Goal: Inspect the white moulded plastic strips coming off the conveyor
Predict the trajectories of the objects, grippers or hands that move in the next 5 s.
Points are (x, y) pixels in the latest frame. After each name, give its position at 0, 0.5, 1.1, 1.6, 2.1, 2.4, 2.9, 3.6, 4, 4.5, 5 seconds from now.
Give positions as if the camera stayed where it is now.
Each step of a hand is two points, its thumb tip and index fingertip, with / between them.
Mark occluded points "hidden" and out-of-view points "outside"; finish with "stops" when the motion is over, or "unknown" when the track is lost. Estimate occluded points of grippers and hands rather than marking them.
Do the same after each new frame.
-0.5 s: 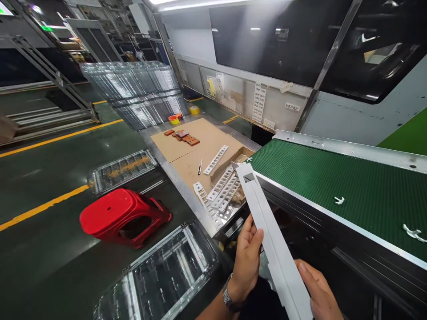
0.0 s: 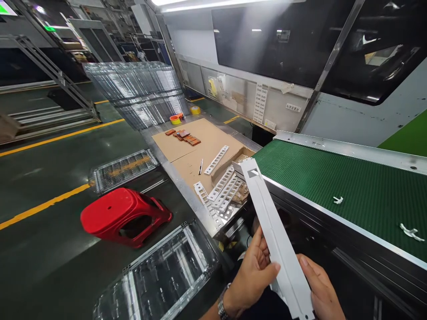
long white moulded plastic strip: (277, 238) (280, 236) (276, 239) (274, 238) (273, 240) (272, 241) (261, 231) (259, 233) (258, 233) stops
left hand: (283, 265)/(270, 220) (290, 313)/(275, 231) (269, 250)/(267, 222) (270, 247)/(267, 223) (270, 250)/(268, 226) (267, 244)/(266, 224) (256, 233)/(251, 215) (254, 234)/(251, 215) (252, 233)/(249, 214) stops
right hand: (297, 255)/(284, 263) (299, 254)/(287, 266) (297, 260)/(286, 278) (286, 262)/(287, 236) (288, 248)/(278, 240) (293, 244)/(283, 234) (292, 258)/(281, 249) (279, 289)/(271, 252) (289, 296)/(274, 251) (287, 291)/(275, 264) (300, 279)/(300, 250)

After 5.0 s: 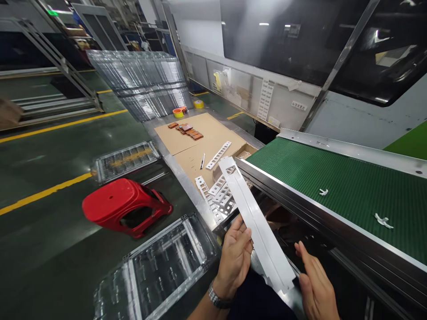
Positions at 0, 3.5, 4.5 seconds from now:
long white moulded plastic strip: (258, 227) (273, 250) (270, 244)
left hand: (252, 227)/(249, 211) (233, 213)/(235, 206) (223, 210)/(228, 209)

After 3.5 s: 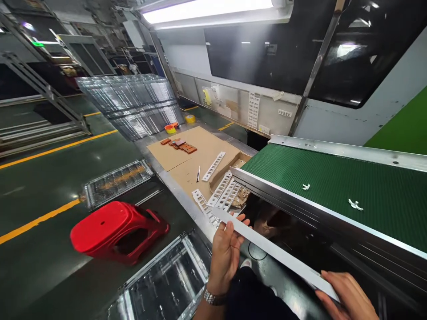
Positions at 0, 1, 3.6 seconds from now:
left hand: (232, 221)/(233, 214) (222, 219)/(227, 218) (242, 221)/(225, 205)

